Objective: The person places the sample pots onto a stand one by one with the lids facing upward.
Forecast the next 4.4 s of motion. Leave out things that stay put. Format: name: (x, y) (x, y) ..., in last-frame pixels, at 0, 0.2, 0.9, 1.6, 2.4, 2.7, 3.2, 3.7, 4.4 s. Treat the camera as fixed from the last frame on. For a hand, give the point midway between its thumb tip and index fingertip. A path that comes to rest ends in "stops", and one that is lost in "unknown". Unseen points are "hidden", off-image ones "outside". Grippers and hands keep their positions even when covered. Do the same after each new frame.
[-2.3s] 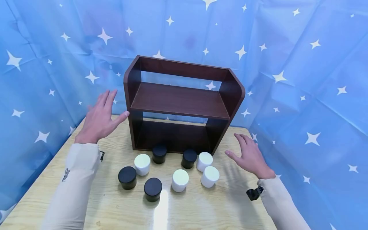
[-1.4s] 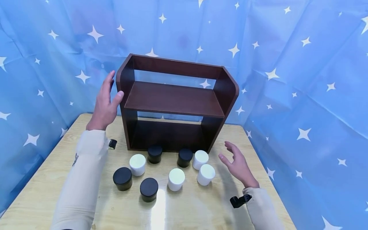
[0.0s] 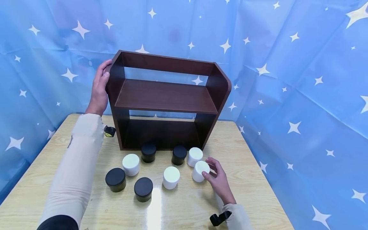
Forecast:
right hand: (210, 165) (209, 165) (205, 167) (202, 166) (201, 164) stops

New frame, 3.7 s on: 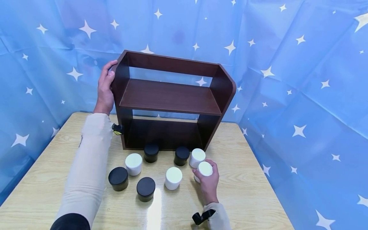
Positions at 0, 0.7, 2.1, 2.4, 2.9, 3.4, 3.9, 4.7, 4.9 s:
white sample pot with lid: (204, 171) (205, 170) (206, 166) (206, 163) (206, 157) (206, 154) (207, 152) (209, 144) (209, 143)
right hand: (204, 165) (205, 164) (204, 161) (204, 158) (205, 153) (205, 150) (205, 148) (207, 139) (207, 138)

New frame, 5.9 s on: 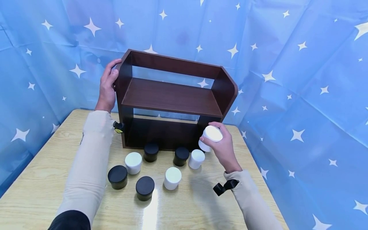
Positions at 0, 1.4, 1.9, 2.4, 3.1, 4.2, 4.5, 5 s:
white sample pot with lid: (210, 138) (210, 122) (211, 115) (211, 109) (208, 103) (208, 95) (209, 93) (207, 89)
right hand: (210, 131) (210, 114) (211, 107) (211, 101) (208, 95) (209, 88) (210, 85) (210, 81)

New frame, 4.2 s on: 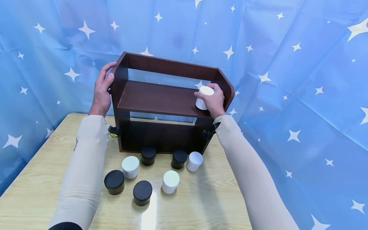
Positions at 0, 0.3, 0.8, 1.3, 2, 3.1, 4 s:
white sample pot with lid: (205, 97) (205, 95) (204, 90) stops
right hand: (206, 89) (206, 87) (206, 83) (206, 82) (205, 84) (205, 64) (207, 71)

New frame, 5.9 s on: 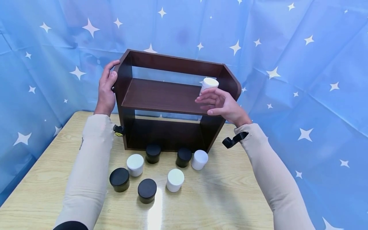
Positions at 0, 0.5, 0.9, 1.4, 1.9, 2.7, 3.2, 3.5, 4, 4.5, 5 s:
right hand: (209, 103) (206, 110) (207, 114) (205, 123) (204, 128) (204, 139) (201, 145) (201, 148) (201, 150) (200, 155) (200, 156)

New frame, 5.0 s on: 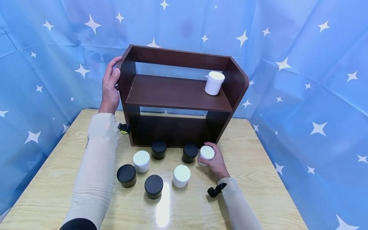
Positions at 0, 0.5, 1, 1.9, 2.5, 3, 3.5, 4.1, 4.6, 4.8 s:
white sample pot with lid: (206, 155) (206, 156) (206, 155) (207, 151) (209, 146) (212, 145) (214, 139) (217, 128) (219, 119) (219, 115)
right hand: (206, 152) (205, 154) (206, 153) (206, 148) (207, 144) (210, 143) (212, 136) (215, 124) (217, 113) (218, 109)

